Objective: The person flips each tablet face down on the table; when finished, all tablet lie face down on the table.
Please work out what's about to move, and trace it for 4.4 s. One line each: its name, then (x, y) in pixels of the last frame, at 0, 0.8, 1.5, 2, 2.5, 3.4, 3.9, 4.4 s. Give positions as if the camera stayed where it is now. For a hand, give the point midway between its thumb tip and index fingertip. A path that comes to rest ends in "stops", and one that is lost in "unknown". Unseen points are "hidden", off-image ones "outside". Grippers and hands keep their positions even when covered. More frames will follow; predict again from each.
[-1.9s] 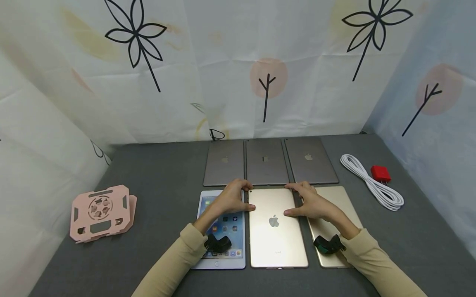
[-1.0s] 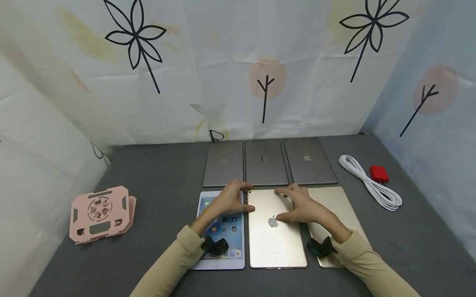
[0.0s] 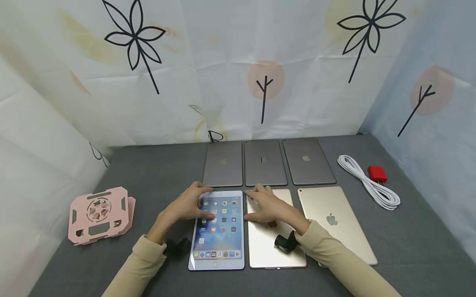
gold tablet with white front bezel: (219, 229) (218, 229) (218, 228) (218, 228) (226, 226) (245, 221) (248, 220) (250, 219)
left hand: (212, 204) (207, 204) (206, 204) (205, 202) (215, 200) (235, 199) (240, 199) (244, 198)
right hand: (243, 206) (239, 205) (239, 200) (237, 197) (245, 193) (258, 183) (259, 182) (253, 177)

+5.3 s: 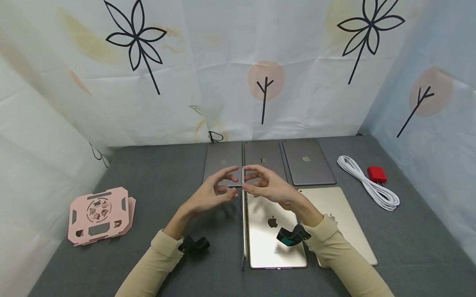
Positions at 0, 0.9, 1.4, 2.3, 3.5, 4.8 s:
gold tablet with white front bezel: (244, 218) (231, 217) (224, 220) (219, 225) stops
left hand: (238, 180) (224, 181) (213, 185) (202, 195) (203, 203) (204, 202)
right hand: (242, 177) (236, 198) (234, 201) stops

